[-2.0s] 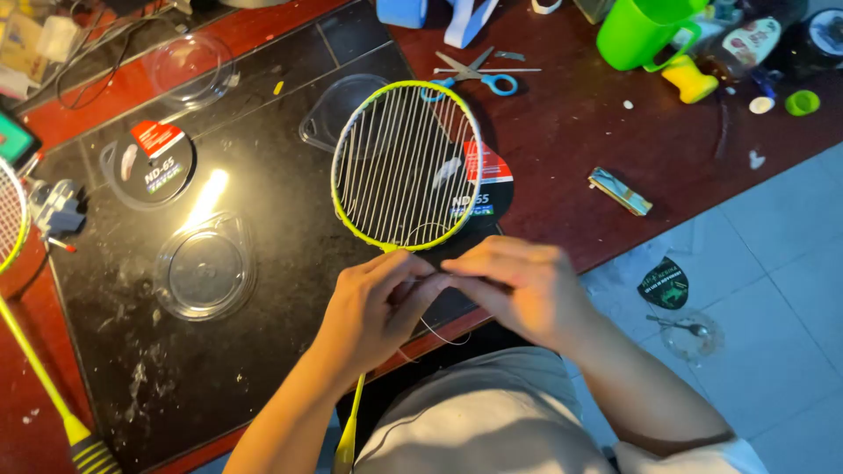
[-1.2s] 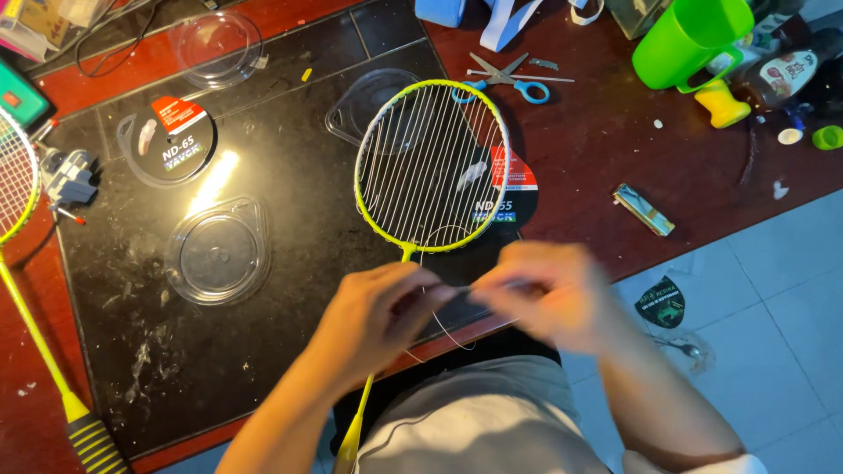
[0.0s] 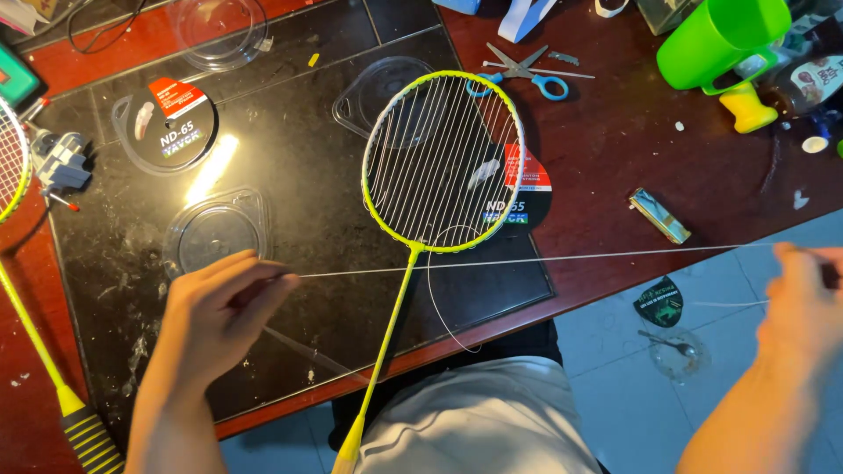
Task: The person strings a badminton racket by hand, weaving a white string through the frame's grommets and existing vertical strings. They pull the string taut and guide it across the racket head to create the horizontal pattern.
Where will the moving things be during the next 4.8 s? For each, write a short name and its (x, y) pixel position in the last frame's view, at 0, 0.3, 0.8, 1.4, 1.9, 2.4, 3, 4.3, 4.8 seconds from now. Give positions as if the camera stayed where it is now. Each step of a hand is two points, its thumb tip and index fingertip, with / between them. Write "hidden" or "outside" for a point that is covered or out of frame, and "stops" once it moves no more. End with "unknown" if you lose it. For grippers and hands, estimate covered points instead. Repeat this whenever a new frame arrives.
yellow and white badminton racket with only vertical strings: (443, 165) (443, 165) (443, 165) (443, 165) (443, 165) (443, 165) (443, 165) (455, 265) (458, 270)
white racket string: (527, 261) (517, 244) (547, 291) (500, 337) (527, 330) (497, 372) (462, 354) (560, 316) (463, 210)
left hand: (296, 284)/(285, 279) (465, 332)/(459, 318) (318, 319)/(308, 314) (423, 355)/(420, 346) (270, 331)/(258, 321) (212, 335)/(199, 326) (480, 356)/(468, 348) (456, 344)/(455, 332) (476, 237)/(476, 233)
right hand: (783, 255)/(797, 257) (497, 336)/(496, 280) (768, 288)/(777, 289) (583, 339)/(585, 336) unknown

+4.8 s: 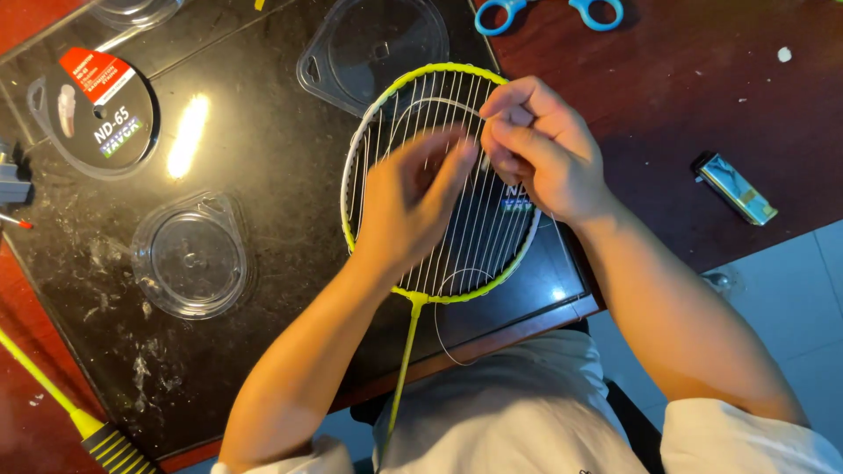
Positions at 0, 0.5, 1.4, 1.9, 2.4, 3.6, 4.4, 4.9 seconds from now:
yellow and white badminton racket with only vertical strings: (441, 186) (441, 186) (460, 169) (478, 154) (478, 154) (478, 154) (451, 175) (456, 201)
white racket string: (448, 103) (455, 128) (564, 263) (578, 255) (581, 253) (575, 249) (555, 264) (567, 286)
left hand: (467, 152)/(470, 137) (484, 118)/(493, 94) (472, 286)/(458, 280) (469, 248)/(468, 240) (457, 248)/(458, 234) (461, 243)/(461, 228) (459, 245)/(454, 234) (465, 263)/(462, 252)
right hand: (510, 127)/(494, 113) (490, 137)/(487, 129) (502, 115)/(495, 116) (517, 102)/(502, 123) (523, 105)/(504, 124) (525, 112)/(503, 100) (523, 122)/(535, 120) (535, 126)/(542, 125)

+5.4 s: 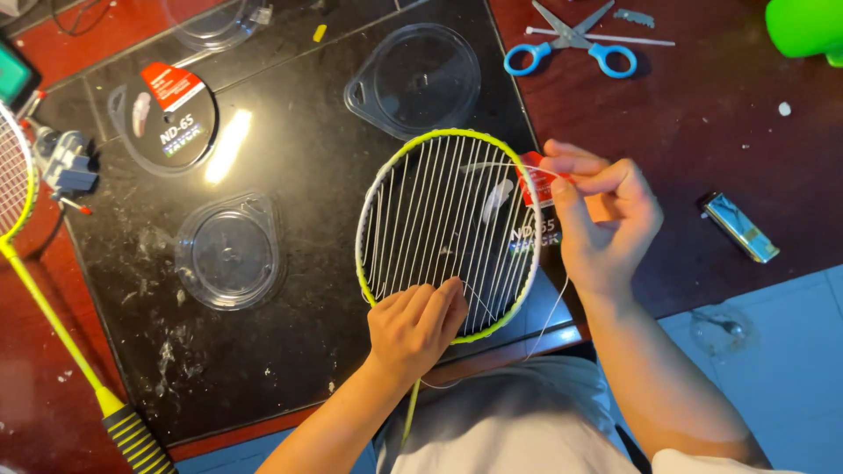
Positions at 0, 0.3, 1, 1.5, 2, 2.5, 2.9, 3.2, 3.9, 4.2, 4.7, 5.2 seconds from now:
yellow and white badminton racket with only vertical strings: (448, 237) (445, 231) (453, 214) (457, 220) (454, 203) stops
white racket string: (560, 300) (584, 304) (508, 177) (514, 179) (510, 174) (509, 246) (519, 258) (500, 205) (513, 283) stops
left hand: (455, 287)/(453, 281) (451, 287)/(448, 277) (473, 273)/(468, 262) (492, 202)/(481, 197) (433, 293)/(437, 279) (437, 296)/(425, 291) (447, 290)/(449, 281) (469, 273)/(468, 260) (469, 275)/(474, 251) (469, 280)/(476, 254) (478, 276)/(471, 264) (474, 281)/(475, 262)
right hand: (559, 180)/(581, 195) (557, 186)/(581, 200) (556, 194)/(535, 198) (556, 205)/(537, 195) (549, 207)/(553, 201) (549, 215)/(573, 223) (565, 211)/(565, 203) (562, 210)/(549, 206) (565, 302)/(561, 296) (571, 299)/(567, 297) (573, 295)/(573, 297) (564, 294)/(561, 290)

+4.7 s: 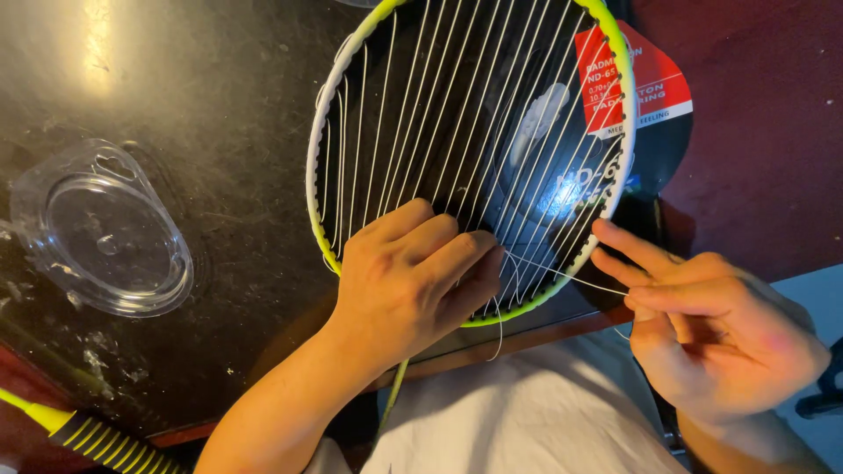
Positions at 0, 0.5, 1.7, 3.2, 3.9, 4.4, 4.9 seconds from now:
yellow and white badminton racket with only vertical strings: (470, 151) (465, 149) (467, 147) (474, 149) (471, 144) (464, 156) (450, 162)
white racket string: (560, 274) (553, 270) (540, 265) (480, 245) (478, 246) (469, 254) (462, 242)
left hand: (495, 258)/(485, 248) (488, 264)/(491, 245) (483, 266)/(471, 260) (471, 271)/(449, 264) (469, 267)/(462, 245) (468, 278)/(452, 256) (457, 272)/(440, 250)
right hand: (644, 295)/(642, 295) (625, 282)/(622, 280) (602, 280)/(609, 277) (494, 262)/(500, 244) (494, 265)/(509, 264) (485, 271)/(478, 230) (478, 244)/(484, 233)

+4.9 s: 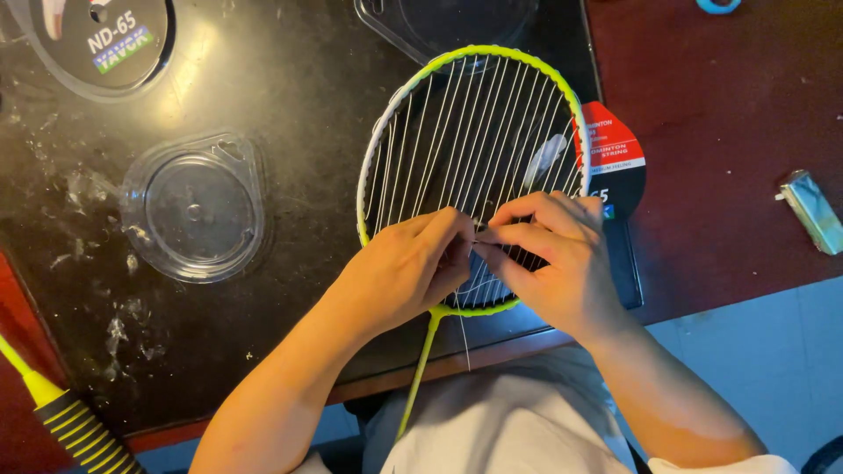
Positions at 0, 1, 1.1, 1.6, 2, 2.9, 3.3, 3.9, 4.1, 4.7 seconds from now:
white racket string: (474, 244) (470, 222) (472, 222) (471, 226) (467, 231) (449, 226) (450, 237) (449, 230) (450, 229) (439, 228)
left hand: (467, 268)/(459, 244) (453, 239)/(450, 223) (455, 237)/(448, 227) (458, 231)/(455, 219) (448, 239)/(440, 227) (437, 243)/(427, 224) (429, 243)/(433, 228) (433, 237)/(438, 224) (435, 240)/(435, 228) (429, 248)/(425, 229)
right hand: (483, 249)/(491, 238) (488, 239)/(496, 229) (487, 239)/(495, 229) (488, 241)/(490, 232) (482, 242)/(484, 223) (473, 237)/(471, 226) (472, 246)/(489, 250) (467, 245)/(480, 246) (465, 246)/(478, 243) (456, 240)/(451, 219)

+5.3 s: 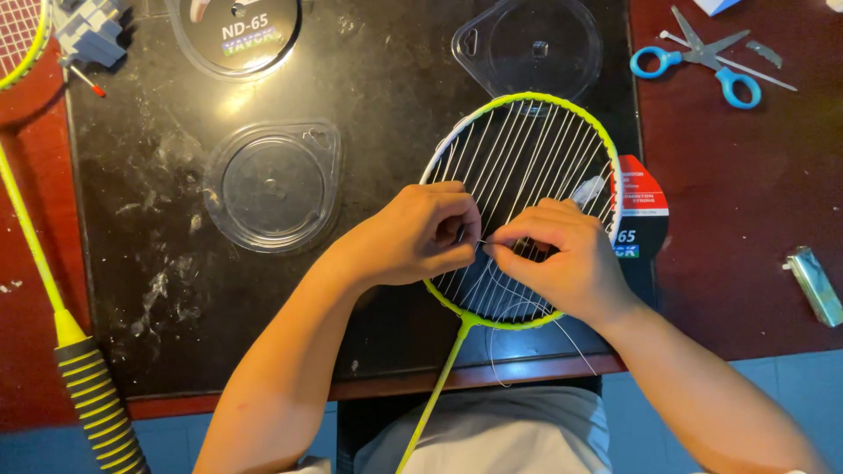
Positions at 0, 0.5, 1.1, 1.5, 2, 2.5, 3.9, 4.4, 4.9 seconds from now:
white racket string: (482, 242) (478, 254) (479, 254) (478, 251) (477, 253) (471, 251) (468, 266) (469, 256) (466, 251)
left hand: (470, 254)/(469, 239) (428, 206)/(397, 166) (465, 255)/(448, 193) (466, 258)/(451, 203) (464, 250)/(451, 204) (465, 244)/(455, 204) (452, 244)/(460, 229) (451, 249)/(459, 226) (456, 250)/(457, 231)
right hand: (494, 254)/(501, 245) (489, 263)/(509, 270) (488, 261)/(504, 266) (489, 261)/(498, 262) (487, 265)/(492, 258) (477, 261)/(481, 248) (482, 282)/(484, 268) (484, 270)/(486, 260) (480, 266)/(471, 242)

